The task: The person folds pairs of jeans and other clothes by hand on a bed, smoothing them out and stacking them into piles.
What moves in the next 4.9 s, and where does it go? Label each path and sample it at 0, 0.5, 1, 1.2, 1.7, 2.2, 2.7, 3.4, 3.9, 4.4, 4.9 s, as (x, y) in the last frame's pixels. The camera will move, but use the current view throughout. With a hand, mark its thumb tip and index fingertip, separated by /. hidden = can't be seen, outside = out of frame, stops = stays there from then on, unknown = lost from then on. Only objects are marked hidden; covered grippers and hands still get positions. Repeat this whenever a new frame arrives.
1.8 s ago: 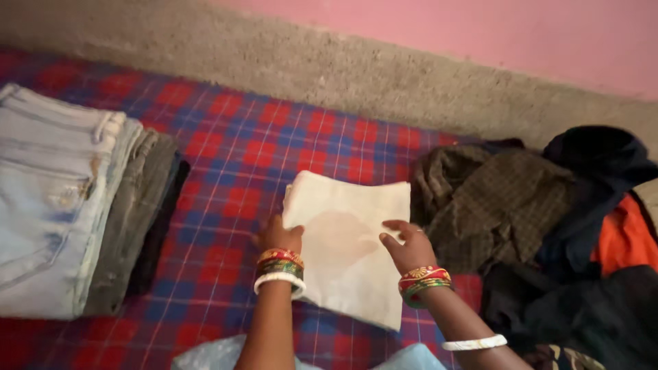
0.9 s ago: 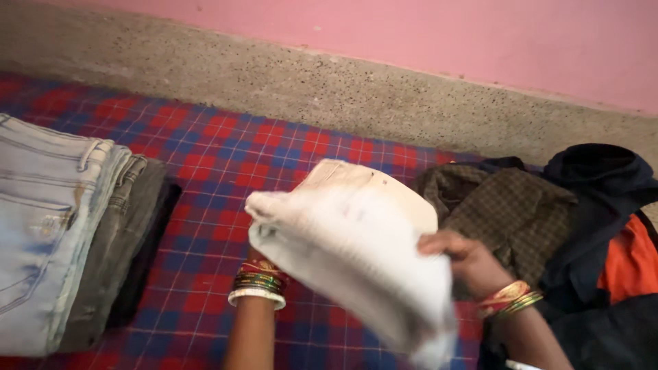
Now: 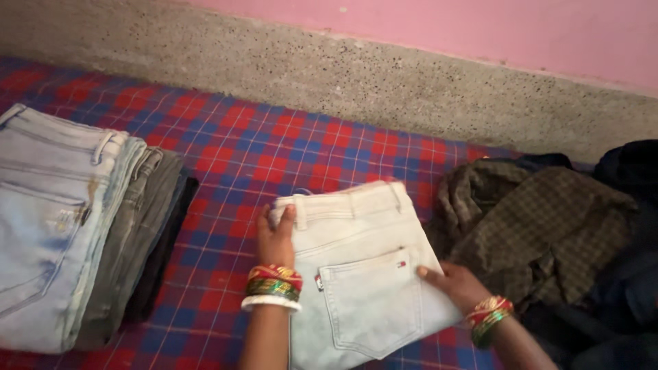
cream-white folded jeans: (360, 269) (363, 285) (361, 287) (361, 284) (379, 278) (359, 253) (355, 249) (351, 276) (375, 202) (345, 285) (339, 281)
left hand: (288, 211)/(277, 210) (346, 257)/(331, 228) (328, 252)/(303, 227) (324, 247)/(292, 228) (329, 214)/(321, 218) (294, 282)/(302, 267) (329, 254)/(293, 231) (312, 258)/(285, 258) (310, 234)/(303, 224) (313, 265)/(310, 237) (334, 275)/(326, 241)
right hand: (416, 272)/(418, 275) (353, 293)/(364, 256) (342, 292)/(346, 256) (357, 259)/(357, 229) (416, 230)/(406, 230) (429, 312)/(410, 291) (383, 272)/(408, 243) (394, 279)/(406, 273) (444, 238)/(437, 219) (394, 284)/(380, 264) (357, 266)/(373, 234)

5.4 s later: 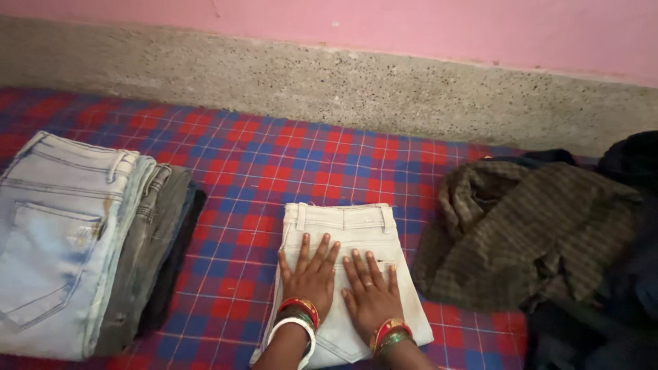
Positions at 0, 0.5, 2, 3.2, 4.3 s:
cream-white folded jeans: (341, 282) (343, 287) (346, 280) (340, 263) (341, 256)
left hand: (331, 266)/(333, 236) (330, 267)/(320, 235) (339, 277)/(317, 248) (335, 277)/(315, 245) (332, 266)/(315, 237)
right hand: (343, 290)/(345, 255) (355, 260)/(371, 230) (350, 292)/(360, 258) (349, 282)/(363, 248) (347, 274)/(357, 239)

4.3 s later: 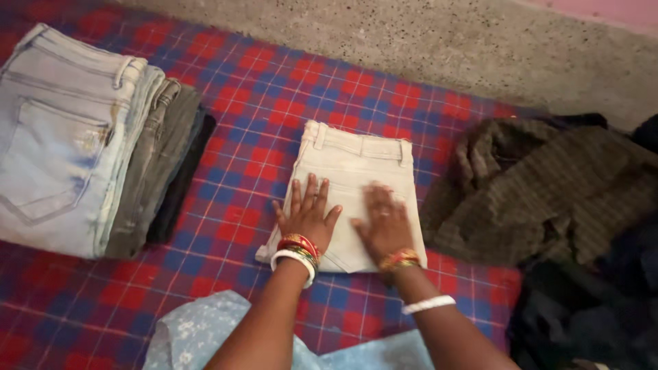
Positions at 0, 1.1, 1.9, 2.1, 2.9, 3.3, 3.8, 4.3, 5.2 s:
cream-white folded jeans: (350, 200) (351, 203) (359, 221) (364, 219) (372, 182) (363, 196) (364, 189) (371, 205) (378, 218)
left hand: (339, 208)/(325, 180) (325, 189)/(289, 173) (333, 195)/(310, 165) (335, 200)/(321, 167) (326, 170)/(323, 161) (299, 193)/(312, 189) (338, 194)/(308, 169) (330, 187)/(328, 192) (340, 203)/(318, 183)
right hand: (353, 218)/(367, 186) (338, 218)/(357, 185) (381, 210)/(398, 186) (340, 220)/(340, 187) (431, 177)/(422, 164) (445, 206)/(436, 202) (385, 209)/(406, 182) (418, 196)/(412, 201) (388, 223)/(397, 193)

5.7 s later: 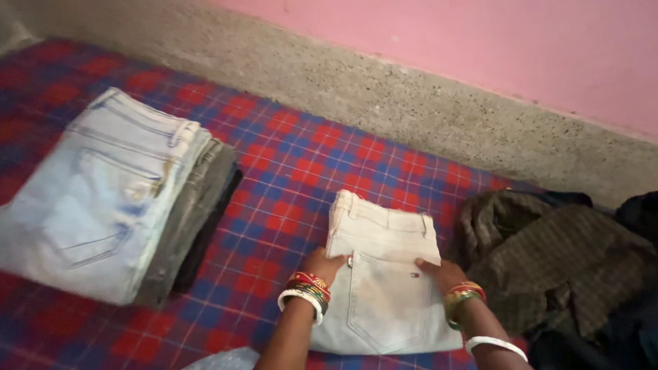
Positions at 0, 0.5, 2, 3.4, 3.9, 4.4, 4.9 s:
cream-white folded jeans: (385, 277) (248, 222) (10, 253) stops
black jeans: outside outside outside outside outside (483, 307) (433, 365)
left hand: (347, 257)/(335, 259) (178, 198)/(167, 178) (378, 290)/(355, 232) outside (470, 328)/(455, 303) (420, 284)/(396, 257) (452, 365)/(399, 306)
right hand: (419, 261)/(427, 265) (333, 204)/(333, 182) (406, 295)/(385, 256) outside/(613, 367) outside (570, 323)/(580, 313) outside

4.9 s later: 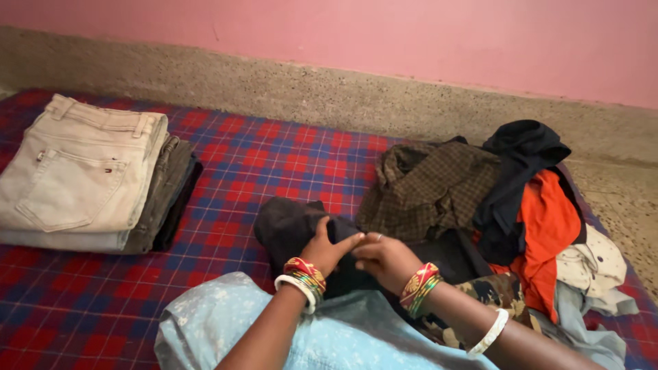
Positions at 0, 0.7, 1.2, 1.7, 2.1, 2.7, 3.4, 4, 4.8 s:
black jeans: (355, 255) (351, 261) (351, 260) (358, 258) (369, 254) (337, 241) (382, 197) (404, 241) (394, 240)
left hand: (355, 240)/(326, 221) (362, 245)/(361, 229) (358, 262)/(353, 236) (347, 253)/(352, 201) (359, 274)/(386, 218) (265, 237)/(241, 226) (300, 214)/(285, 195) (355, 271)/(370, 229) (317, 227)/(316, 220)
right hand: (358, 267)/(354, 256) (360, 281)/(362, 275) (369, 287)/(367, 274) (376, 264)/(389, 236) (391, 262)/(384, 248) (391, 302)/(374, 264) (480, 183)/(473, 172) (388, 235)/(386, 234) (342, 266)/(329, 248)

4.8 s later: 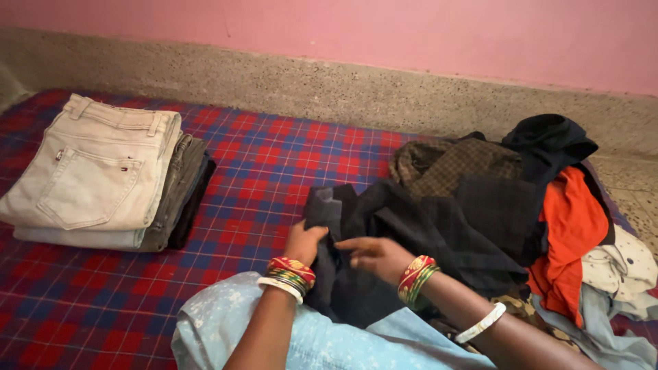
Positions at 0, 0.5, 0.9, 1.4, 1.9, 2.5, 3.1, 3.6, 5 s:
black jeans: (411, 242) (360, 253) (342, 239) (351, 212) (356, 211) (358, 187) (353, 185) (357, 199) (339, 200)
left hand: (328, 225)/(326, 218) (271, 212)/(277, 201) (238, 198)/(243, 191) (288, 214)/(254, 200) (357, 250)/(348, 232) (355, 251)/(349, 236) (359, 272)/(360, 247) (341, 267)/(339, 257) (277, 215)/(271, 218)
right hand: (354, 266)/(340, 247) (395, 208)/(429, 193) (399, 177)/(402, 166) (420, 222)/(430, 199) (433, 265)/(422, 244) (533, 173)/(566, 162) (564, 177)/(568, 173) (544, 229)/(587, 224) (380, 267)/(371, 256)

